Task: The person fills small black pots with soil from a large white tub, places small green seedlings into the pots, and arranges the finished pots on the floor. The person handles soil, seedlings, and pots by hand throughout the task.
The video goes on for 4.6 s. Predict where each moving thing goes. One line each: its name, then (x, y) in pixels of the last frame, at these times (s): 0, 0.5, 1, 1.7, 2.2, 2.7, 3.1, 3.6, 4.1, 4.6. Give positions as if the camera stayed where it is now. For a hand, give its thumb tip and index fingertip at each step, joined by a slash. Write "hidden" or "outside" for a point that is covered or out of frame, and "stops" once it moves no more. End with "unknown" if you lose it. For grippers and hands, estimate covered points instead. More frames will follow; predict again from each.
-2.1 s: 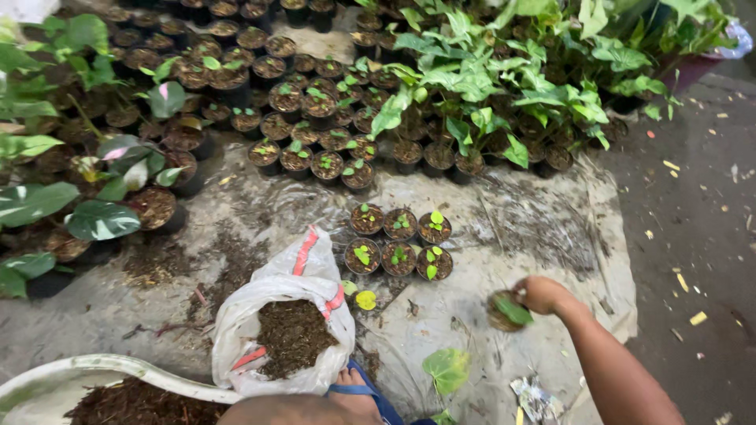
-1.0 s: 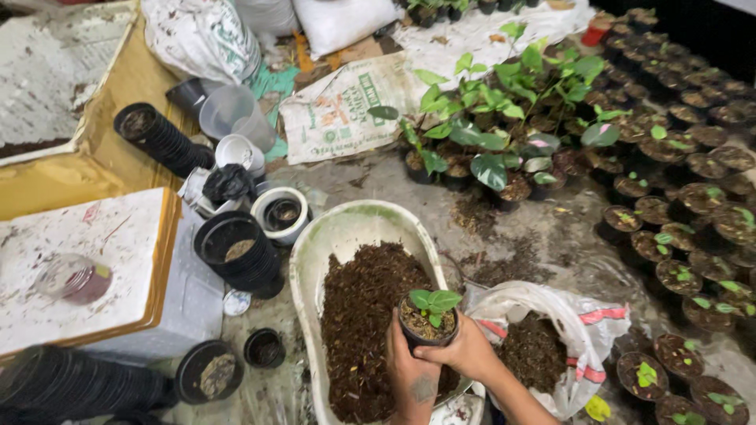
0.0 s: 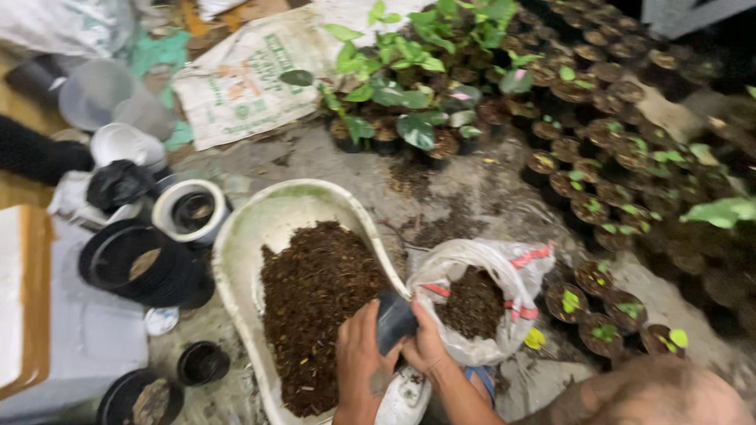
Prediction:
small black plastic pot: (393, 320) (472, 303) (401, 299) (449, 309) (431, 307) (258, 349) (213, 364) (197, 359) (211, 353) (211, 347)
small green seedling: (415, 306) (473, 295) (519, 286) (493, 257) (472, 265) (492, 258) (476, 251) (282, 287) (286, 283) (286, 283)
left hand: (399, 345)/(376, 300) (485, 328)/(468, 275) (393, 306)/(391, 304) (465, 323)/(457, 317) (440, 331)/(431, 310) (281, 378)/(277, 345) (233, 377)/(219, 355) (233, 363)/(219, 343) (242, 359)/(219, 347) (243, 354)/(215, 345)
right hand: (413, 299)/(392, 297) (488, 296)/(467, 286) (486, 280)/(496, 272) (474, 282)/(485, 254) (464, 290)/(468, 259) (477, 277)/(481, 261) (456, 260)/(461, 250) (312, 312)/(300, 291) (339, 339)/(343, 297) (285, 416)/(264, 378)

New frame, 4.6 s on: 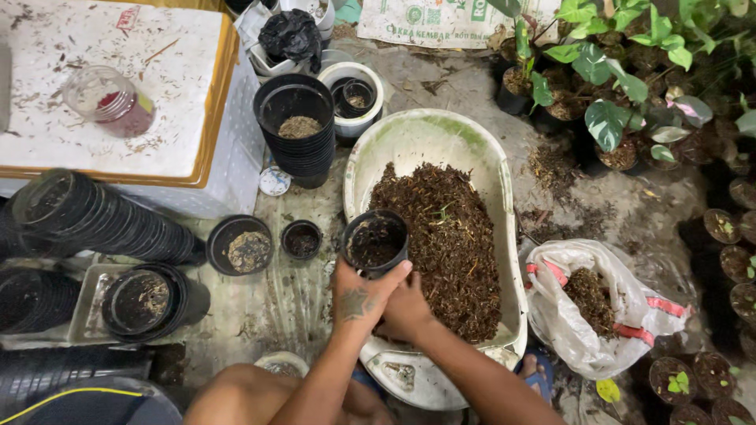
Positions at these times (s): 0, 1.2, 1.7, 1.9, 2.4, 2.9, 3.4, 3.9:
small black plastic pot: (376, 243) (393, 246) (386, 244) (388, 243) (384, 244) (391, 246) stops
left hand: (406, 265)/(375, 243) (426, 271)/(384, 243) (419, 266)/(385, 235) (420, 265)/(388, 235) (415, 266)/(380, 237) (423, 270)/(392, 236) stops
right hand: (381, 329)/(371, 287) (450, 320)/(438, 290) (423, 305)/(435, 278) (404, 343)/(408, 287) (432, 312)/(424, 282) (469, 270)/(459, 268) (459, 346)/(465, 283) (459, 309)/(445, 293)

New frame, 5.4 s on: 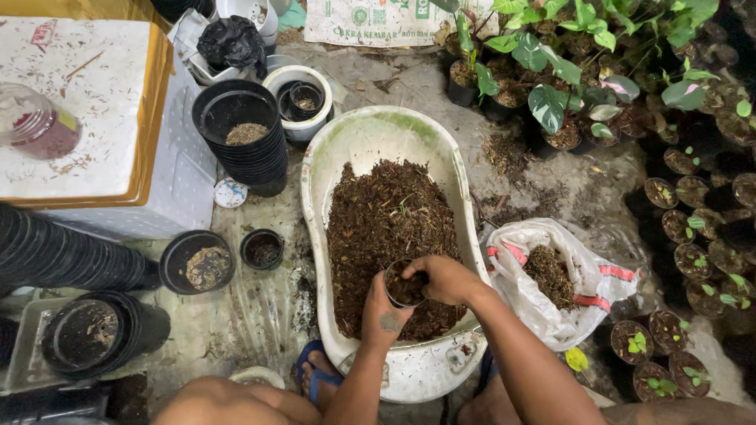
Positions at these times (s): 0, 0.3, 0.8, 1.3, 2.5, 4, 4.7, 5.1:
small green seedling: (403, 205) (403, 205) (403, 205) (403, 205) (400, 276) (418, 276) stops
left hand: (415, 299)/(390, 269) (414, 301)/(381, 260) (407, 306)/(389, 272) (424, 308)/(388, 268) (400, 292)/(397, 276) (404, 289)/(408, 275) (404, 287)/(407, 275) (397, 289)/(407, 271)
right hand: (425, 295)/(405, 274) (444, 278)/(442, 262) (411, 283)/(408, 265) (416, 224)/(424, 220) (405, 298)/(402, 276) (429, 285)/(424, 267) (429, 318)/(431, 283) (425, 300)/(433, 272)

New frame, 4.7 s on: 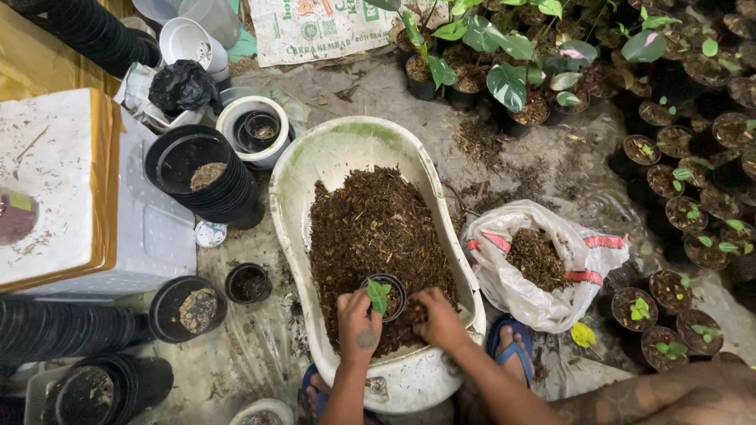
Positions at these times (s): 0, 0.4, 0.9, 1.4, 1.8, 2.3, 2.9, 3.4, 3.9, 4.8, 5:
right hand: (415, 327)/(411, 291) (402, 312)/(410, 280) (387, 281)/(376, 252) (386, 291)/(357, 264) (410, 293)/(418, 261) (420, 310)/(421, 291) (418, 309)/(398, 290) (409, 327)/(389, 307) (406, 298)/(406, 275) (424, 327)/(423, 296) (427, 300)/(418, 278)

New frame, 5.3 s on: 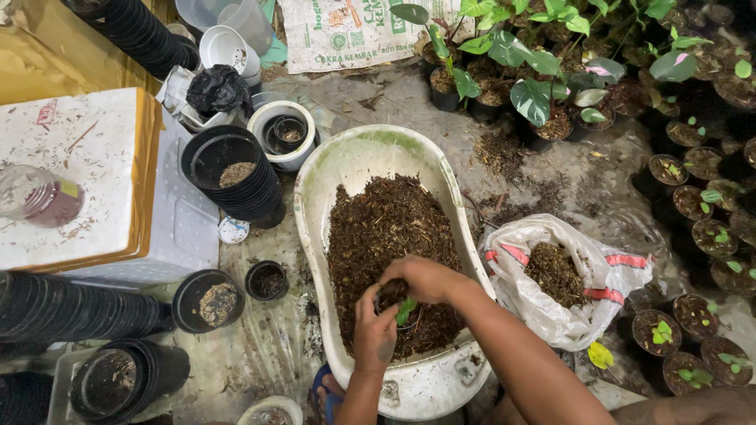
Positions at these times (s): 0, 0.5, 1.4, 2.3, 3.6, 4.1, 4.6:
small green seedling: (405, 309) (400, 303) stops
left hand: (394, 316)/(400, 306) (388, 314)/(394, 301) (389, 311)/(395, 300) (389, 310)/(394, 299) (387, 311)/(394, 300) (400, 329)/(370, 307) (380, 320)/(363, 301)
right hand: (406, 292)/(383, 280) (407, 271)/(403, 257) (440, 343)/(430, 316) (421, 328)/(408, 315) (411, 313)/(408, 296) (427, 334)/(444, 295) (438, 325)/(440, 305)

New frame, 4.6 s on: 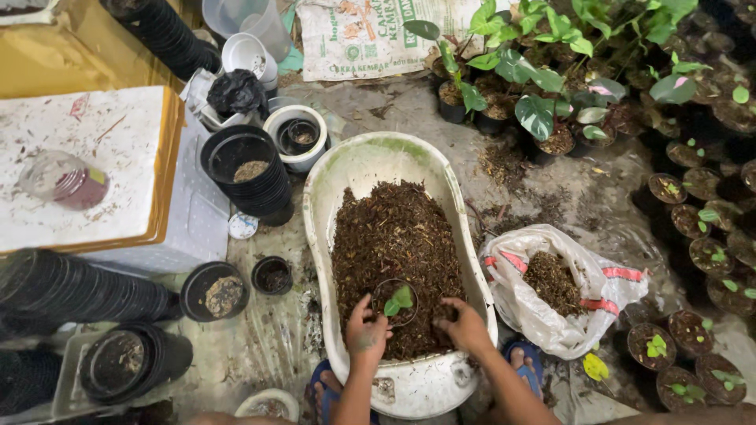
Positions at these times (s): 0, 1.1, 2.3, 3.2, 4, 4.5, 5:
small black plastic pot: (395, 303) (393, 304) (396, 303) (399, 308) (394, 305) (405, 288) (413, 293)
small green seedling: (398, 301) (391, 294) (399, 294) (399, 297) (395, 289) (408, 268) (413, 274)
left hand: (382, 317)/(367, 298) (393, 304)/(380, 291) (384, 299)/(375, 285) (381, 307)/(389, 291) (381, 302)/(376, 286) (388, 288)/(381, 271) (398, 305)/(385, 279)
right hand: (438, 324)/(441, 306) (411, 319)/(409, 307) (435, 292)/(438, 272) (429, 297)/(409, 285) (433, 310)/(411, 296) (433, 309)/(416, 292) (439, 301)/(443, 265)

